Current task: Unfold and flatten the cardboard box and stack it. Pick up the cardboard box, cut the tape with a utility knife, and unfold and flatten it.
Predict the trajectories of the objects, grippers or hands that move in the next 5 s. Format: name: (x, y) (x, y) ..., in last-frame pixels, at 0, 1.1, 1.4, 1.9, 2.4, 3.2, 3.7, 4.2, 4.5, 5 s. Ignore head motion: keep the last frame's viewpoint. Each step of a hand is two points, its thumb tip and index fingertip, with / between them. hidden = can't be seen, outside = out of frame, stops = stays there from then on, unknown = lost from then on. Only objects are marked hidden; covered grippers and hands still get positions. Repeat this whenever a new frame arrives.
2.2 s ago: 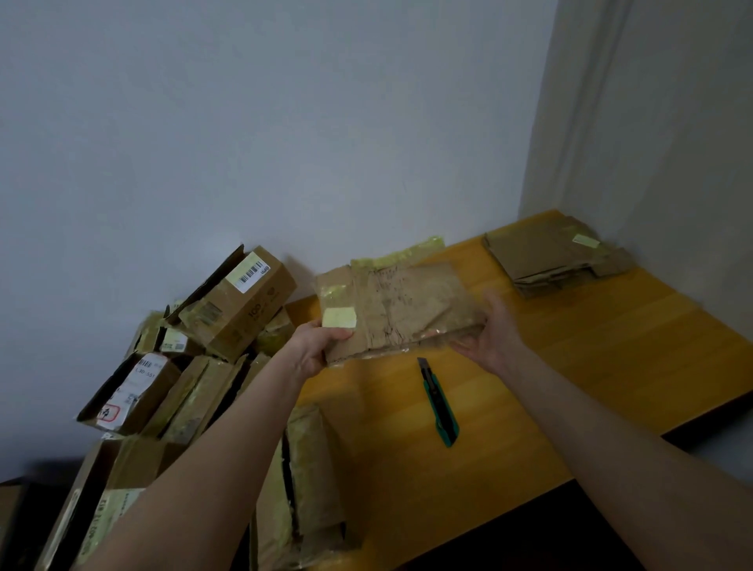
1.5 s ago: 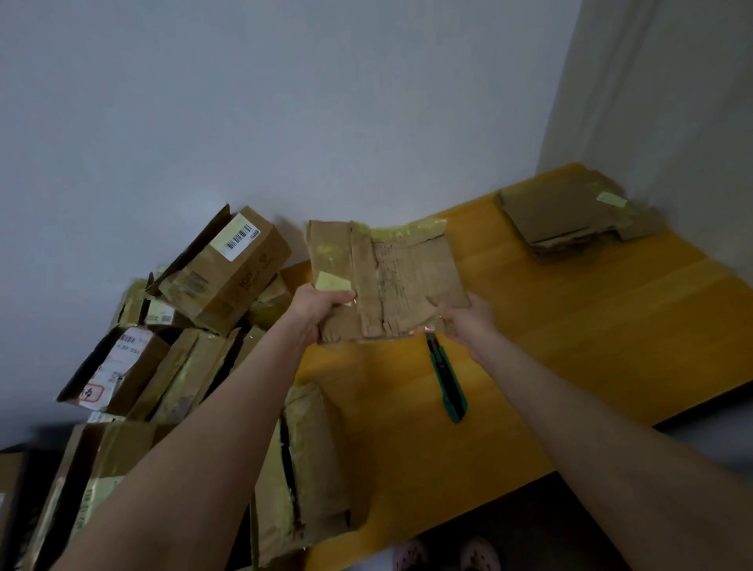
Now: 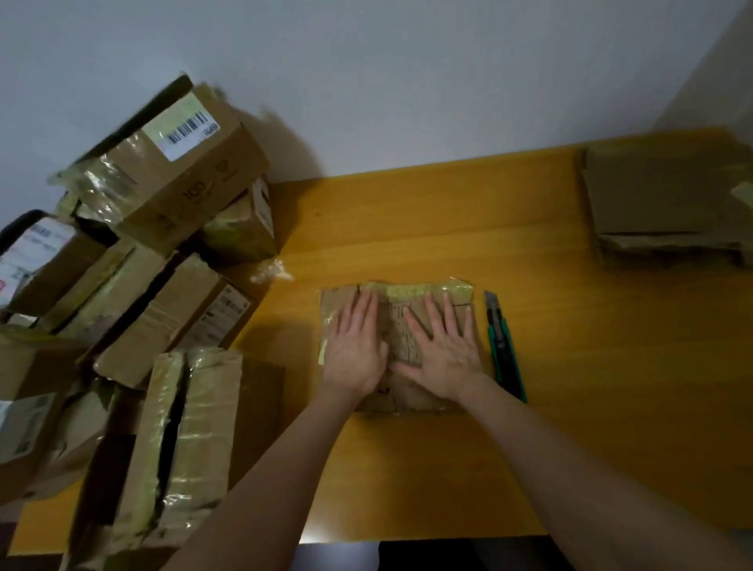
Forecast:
flattened cardboard box with yellow sticker: (398, 347) (392, 346) (393, 347) (387, 333) (522, 221) (733, 217) (735, 209) (699, 222) stops
taped cardboard box with white shipping label: (198, 447) (198, 447) (198, 447) (198, 447) (198, 447) (198, 447) (198, 447) (198, 447) (198, 447) (177, 467)
left hand: (383, 333)/(370, 289) (388, 356)/(373, 316) (387, 357)/(377, 316) (350, 291)/(329, 284) (460, 176)/(443, 174) (657, 256)/(616, 204) (635, 253)/(611, 194) (461, 246)/(443, 188) (296, 285)/(285, 229) (200, 374)/(152, 360)
right hand: (389, 359)/(408, 301) (395, 352)/(412, 311) (394, 350)/(411, 311) (395, 348)/(426, 298) (569, 226)/(632, 217) (662, 268)/(676, 212) (670, 267)/(672, 206) (491, 221)/(497, 195) (319, 273)/(331, 247) (213, 368)/(263, 340)

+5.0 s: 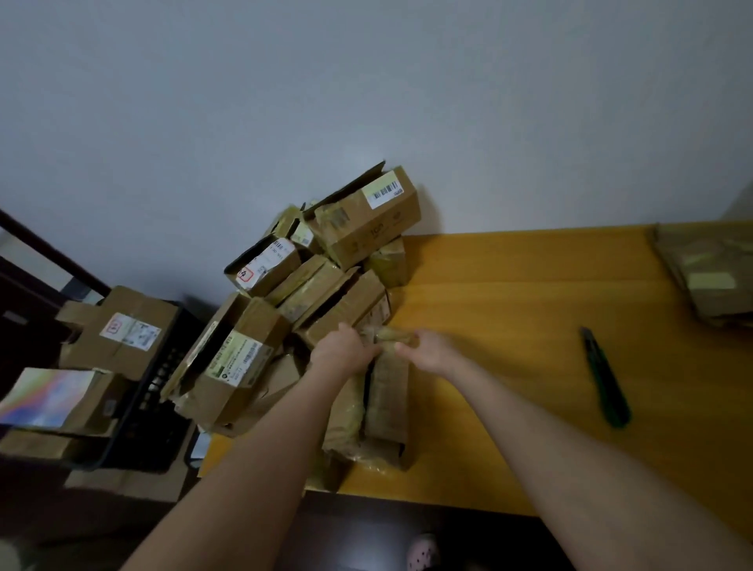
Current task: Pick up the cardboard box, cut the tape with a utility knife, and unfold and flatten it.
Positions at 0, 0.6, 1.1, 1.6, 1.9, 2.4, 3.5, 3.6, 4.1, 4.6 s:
taped cardboard box with white shipping label: (372, 400) (469, 369) (519, 258) (489, 310) (491, 304) (494, 298) (462, 314) stops
green utility knife: (605, 378) (605, 378) (605, 378) (605, 378) (605, 378) (594, 368) (536, 368) (536, 373) (535, 377) (539, 395)
left hand: (381, 345)/(343, 335) (470, 324)/(473, 292) (504, 238)/(476, 231) (477, 278)/(460, 281) (500, 322)/(472, 286) (508, 326)/(495, 287) (456, 353)/(471, 281) stops
right hand: (392, 341)/(415, 334) (506, 322)/(504, 338) (541, 273)/(556, 283) (528, 290)/(520, 310) (495, 327)/(494, 327) (586, 383)/(611, 367) (525, 347)/(534, 333) (525, 353)/(529, 333) (523, 357)/(522, 337) (524, 381)/(521, 376)

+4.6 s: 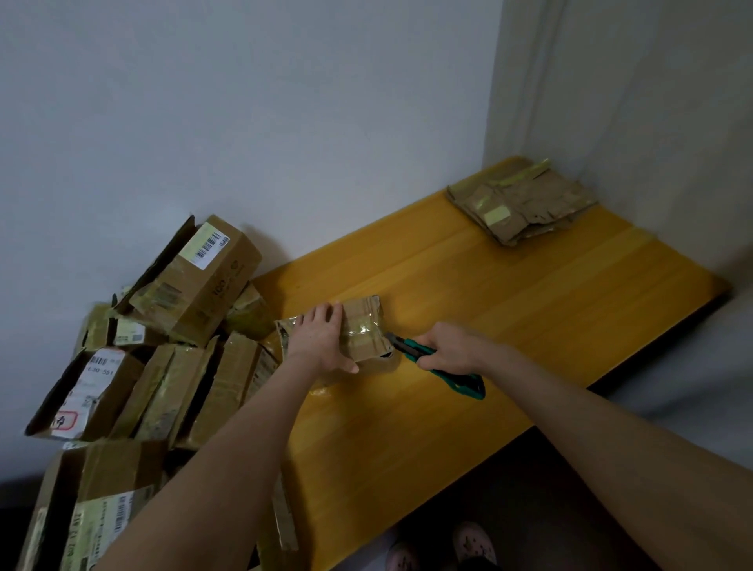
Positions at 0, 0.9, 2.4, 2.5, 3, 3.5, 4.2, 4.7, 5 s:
taped cardboard box with white shipping label: (339, 337) (345, 331) (347, 339) (349, 339) (347, 340) (346, 334) (345, 335) (345, 354) (349, 354)
green utility knife: (435, 364) (371, 298) (381, 348) (377, 345) (367, 338) (377, 364) (406, 321) (416, 335) (432, 356)
left hand: (358, 368)/(337, 296) (335, 303)/(294, 306) (317, 300)/(311, 291) (318, 298)/(314, 290) (317, 299)/(315, 296) (305, 302)/(304, 300) (297, 336)/(289, 346) (383, 374)/(356, 307) (381, 370)/(357, 305)
right hand: (419, 361)/(415, 357) (366, 284)/(366, 292) (363, 330)/(372, 296) (363, 334)/(368, 298) (368, 329)/(352, 296) (384, 362)/(379, 352) (400, 309)/(399, 313) (406, 323)/(407, 333) (412, 340)/(407, 313)

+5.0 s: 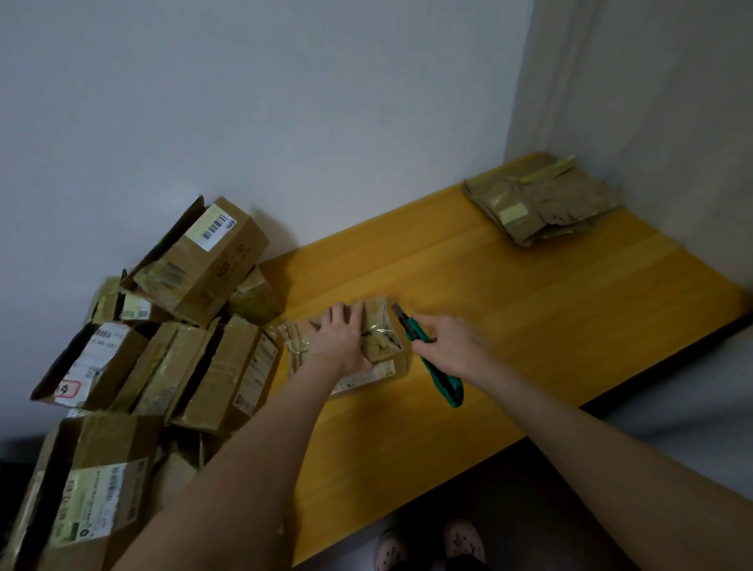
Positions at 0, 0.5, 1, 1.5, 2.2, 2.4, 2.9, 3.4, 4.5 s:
taped cardboard box with white shipping label: (347, 346) (345, 349) (342, 348) (349, 353) (360, 368) (359, 369) (354, 374) (355, 369) (370, 352)
green utility knife: (428, 356) (382, 365) (376, 381) (405, 334) (405, 427) stops
left hand: (377, 365)/(359, 297) (376, 364)/(356, 301) (376, 362)/(356, 298) (359, 337)/(315, 308) (357, 370)/(316, 316) (356, 368)/(313, 317) (329, 342)/(327, 358) (320, 343)/(321, 348) (340, 333)/(338, 346)
right hand: (410, 337)/(408, 309) (395, 338)/(402, 326) (405, 356)/(415, 356) (417, 350)/(427, 334) (372, 351)/(385, 368) (374, 353)/(385, 370) (370, 351)/(386, 365) (374, 348)/(386, 360) (374, 338)/(420, 316)

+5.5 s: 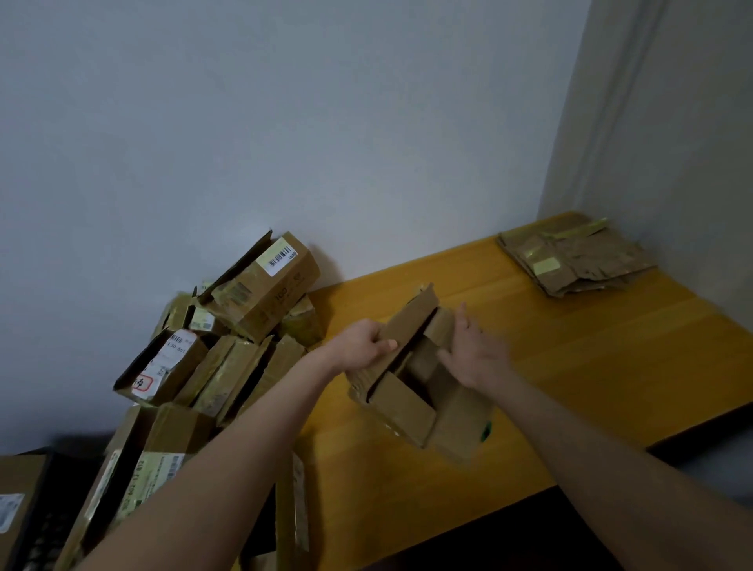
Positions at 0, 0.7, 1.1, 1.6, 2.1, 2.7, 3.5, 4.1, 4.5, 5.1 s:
taped cardboard box with white shipping label: (420, 377) (382, 342) (393, 339) (384, 337) (396, 358) (399, 351) (393, 356) (391, 353) (391, 343) (370, 328)
left hand: (397, 339)/(395, 346) (364, 349)/(306, 335) (329, 333)/(332, 336) (341, 320)/(353, 340) (353, 359)/(349, 319) (365, 340)/(357, 321) (316, 370)/(350, 370) (334, 312)/(336, 327) (320, 298)/(321, 306) (302, 286)/(322, 285)
right hand: (436, 343)/(460, 299) (433, 324)/(428, 343) (454, 327)/(450, 332) (462, 339)/(453, 342) (450, 335)/(454, 324) (426, 358)/(438, 311) (445, 308)/(441, 325) (450, 303)/(445, 327) (409, 344)/(434, 330) (427, 333)/(435, 361)

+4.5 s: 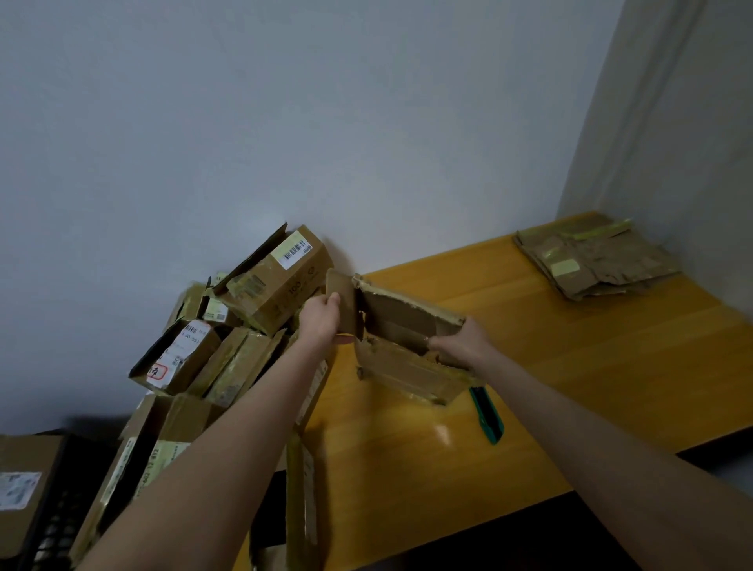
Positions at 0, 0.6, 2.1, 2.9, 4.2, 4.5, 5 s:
taped cardboard box with white shipping label: (406, 341) (385, 326) (422, 407) (422, 406) (422, 411) (424, 400) (508, 274)
left hand: (335, 294)/(335, 301) (318, 281)/(338, 280) (403, 379)/(385, 346) (412, 409)/(395, 381) (377, 417)/(358, 423) (371, 387)/(356, 390) (448, 268)/(445, 272)
right hand: (424, 344)/(449, 330) (443, 333)/(449, 362) (423, 387)/(433, 346) (419, 388)/(425, 356) (450, 423)/(480, 384) (457, 423)/(486, 387) (534, 296)/(571, 267)

